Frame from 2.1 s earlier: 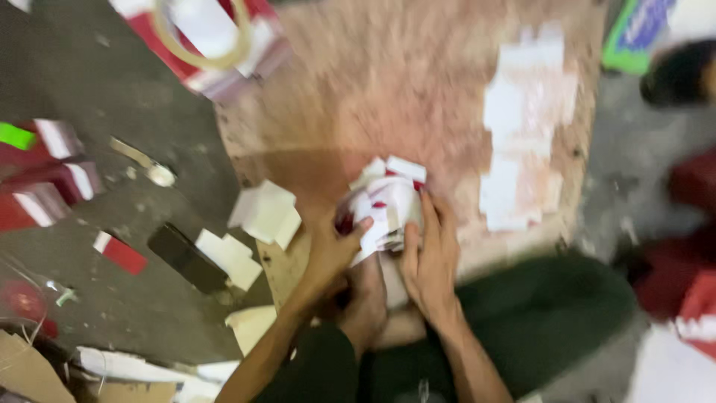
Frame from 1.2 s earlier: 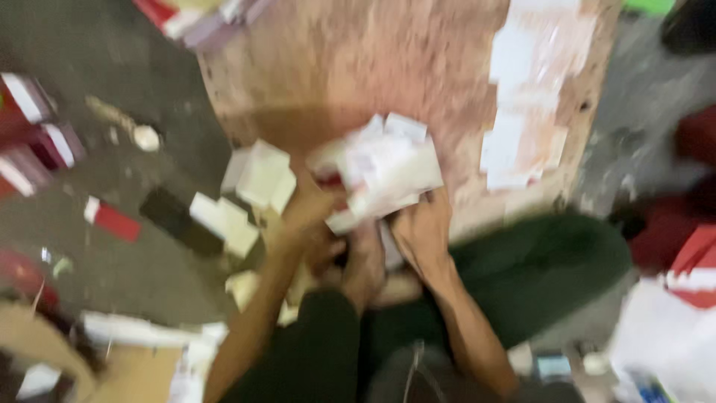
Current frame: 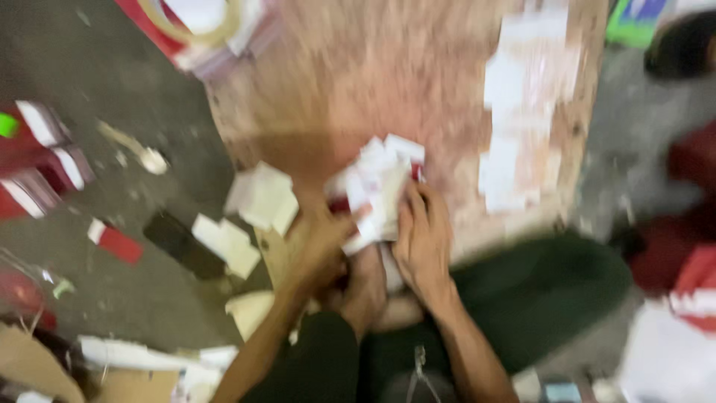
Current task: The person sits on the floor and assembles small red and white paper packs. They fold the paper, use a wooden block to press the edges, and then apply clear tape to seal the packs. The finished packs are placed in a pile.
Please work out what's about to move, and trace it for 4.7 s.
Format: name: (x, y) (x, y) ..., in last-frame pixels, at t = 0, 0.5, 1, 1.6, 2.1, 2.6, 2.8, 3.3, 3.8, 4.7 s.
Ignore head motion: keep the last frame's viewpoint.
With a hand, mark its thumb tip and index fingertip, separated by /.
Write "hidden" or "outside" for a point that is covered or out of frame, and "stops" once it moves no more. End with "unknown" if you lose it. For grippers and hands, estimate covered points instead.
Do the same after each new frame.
stack of red and white paper packs: (377, 190) (380, 192) (378, 184) (364, 154) (377, 184) (369, 173) (372, 177) (385, 191) (376, 181) (372, 193)
left hand: (365, 203)/(347, 177) (362, 211)/(347, 184) (356, 184)/(344, 157) (363, 213)/(347, 187) (361, 207)/(342, 181) (337, 188)/(328, 162) (338, 190)/(336, 174) (361, 211)/(340, 186) (351, 190)/(316, 158) (334, 179)/(329, 167)
right hand: (403, 214)/(409, 190) (400, 205)/(405, 186) (398, 203)/(403, 180) (401, 209)/(409, 186) (398, 213)/(410, 190) (424, 277)/(419, 246) (395, 236)/(400, 214) (403, 214)/(409, 191) (388, 212)/(401, 185) (386, 209)/(402, 181)

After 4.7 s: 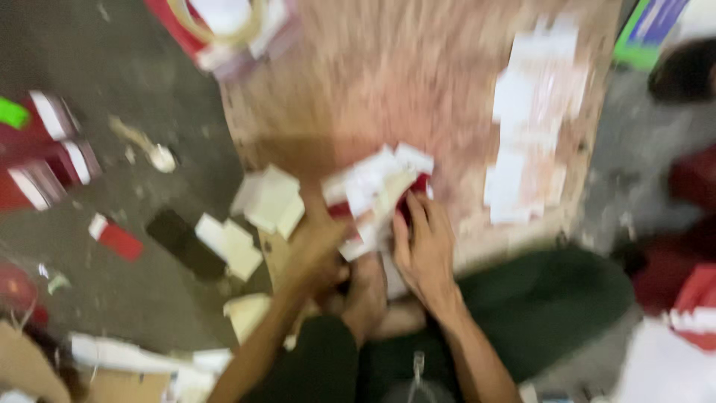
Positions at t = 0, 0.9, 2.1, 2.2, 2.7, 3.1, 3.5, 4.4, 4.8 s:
stack of red and white paper packs: (378, 196) (397, 196) (368, 183) (381, 197) (381, 202) (360, 168) (387, 196) (381, 198) (388, 190)
left hand: (341, 181)/(336, 170) (344, 203)/(351, 178) (354, 198)/(350, 178) (354, 185)/(349, 164) (350, 195)/(344, 174) (352, 195)/(345, 173) (356, 193)/(347, 169) (360, 196)/(351, 172) (361, 190)/(350, 164)
right hand: (392, 211)/(409, 185) (410, 245)/(443, 209) (404, 228)/(411, 211) (402, 211)/(409, 189) (395, 223)/(402, 200) stops

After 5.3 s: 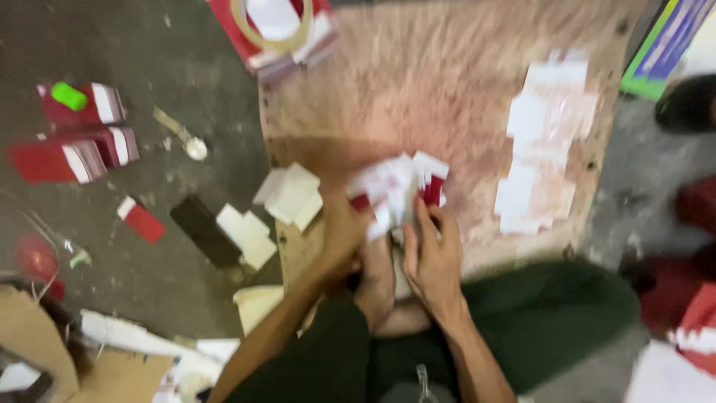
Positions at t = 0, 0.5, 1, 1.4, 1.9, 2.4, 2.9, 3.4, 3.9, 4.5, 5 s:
stack of red and white paper packs: (397, 193) (398, 200) (396, 201) (381, 171) (396, 184) (394, 204) (400, 192) (389, 198) (389, 212) (395, 187) (400, 204)
left hand: (376, 188)/(363, 162) (376, 191)/(360, 162) (374, 196)/(363, 171) (374, 189)/(358, 167) (377, 190)/(361, 164) (369, 205)/(362, 193) (382, 205)/(365, 187) (381, 184)/(363, 165) (357, 202)/(347, 188) (370, 199)/(376, 190) (381, 200)/(367, 188)
right hand: (407, 222)/(416, 197) (405, 227)/(415, 203) (406, 223)/(417, 195) (402, 232)/(413, 208) (401, 233)/(411, 207) (422, 217)/(429, 211) (405, 233)/(424, 205) (402, 231)/(419, 204) (415, 236)/(439, 216) (408, 240)/(402, 214) (411, 228)/(418, 208)

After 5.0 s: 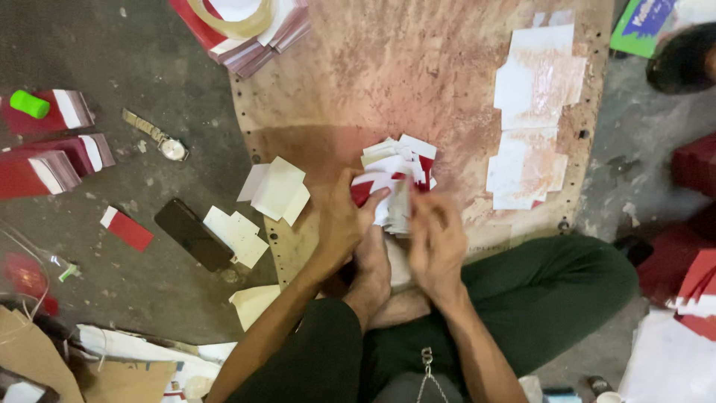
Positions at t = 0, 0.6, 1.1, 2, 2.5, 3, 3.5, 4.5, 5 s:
stack of red and white paper packs: (394, 182) (390, 179) (391, 182) (385, 161) (401, 173) (401, 179) (402, 168) (406, 149) (405, 154)
left hand: (374, 180)/(359, 168) (376, 176)/(360, 162) (370, 187)/(362, 180) (360, 175)/(358, 165) (371, 177)/(360, 167) (397, 207)/(390, 183) (392, 187)/(376, 163) (405, 205)/(404, 162) (401, 197)/(375, 126)
right hand: (407, 208)/(413, 186) (397, 206)/(408, 174) (421, 193)/(431, 184) (396, 215)/(414, 186) (398, 210)/(410, 184) (417, 198)/(421, 192) (418, 186)/(427, 180) (423, 149)/(439, 124) (412, 161)/(451, 132)

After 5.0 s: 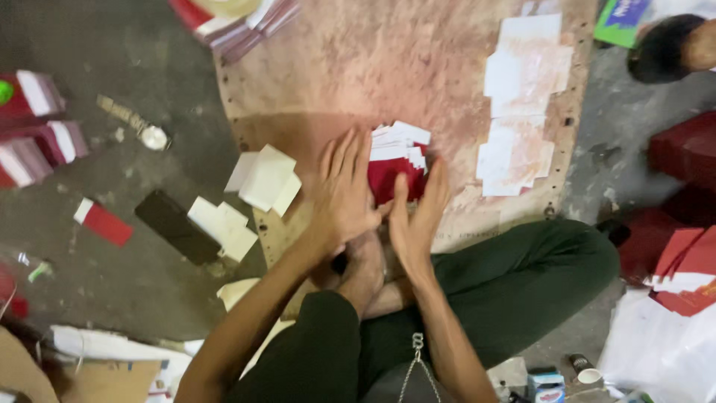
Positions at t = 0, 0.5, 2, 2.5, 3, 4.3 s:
stack of red and white paper packs: (397, 163) (394, 202) (428, 186) (414, 161) (411, 178) (399, 165)
left hand: (393, 206)/(368, 136) (390, 199)/(389, 169) (405, 218)/(391, 161) (422, 208)/(412, 131) (399, 193)/(409, 148) (407, 206)/(370, 130)
right hand: (404, 170)/(441, 142) (397, 231)/(425, 188) (516, 202)/(474, 137) (487, 197)/(455, 137) (381, 228)/(414, 168) (457, 211)/(439, 147)

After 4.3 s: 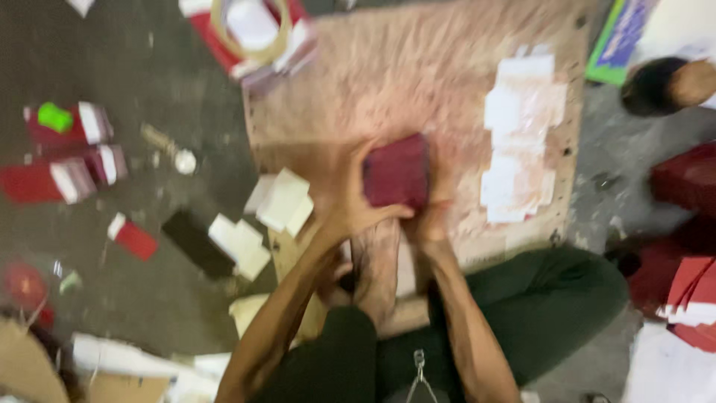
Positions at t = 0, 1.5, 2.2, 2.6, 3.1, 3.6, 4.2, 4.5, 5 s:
stack of red and white paper packs: (396, 172) (397, 195) (387, 195) (383, 193) (383, 186) (385, 170) (383, 193) (382, 202) (384, 179)
left hand: (405, 211)/(369, 142) (388, 180)/(383, 164) (376, 184)/(379, 179) (376, 204)/(377, 181) (381, 214)/(379, 185) (382, 179)/(377, 156) (381, 193)/(386, 173) (383, 196)/(388, 179) (385, 190)/(389, 176)
right hand: (449, 210)/(431, 156) (400, 202)/(427, 161) (389, 207)/(398, 172) (397, 204)/(397, 168) (402, 206)/(398, 176) (402, 181)/(417, 151) (397, 185)/(401, 162) (395, 184)/(400, 160) (413, 167)/(402, 148)

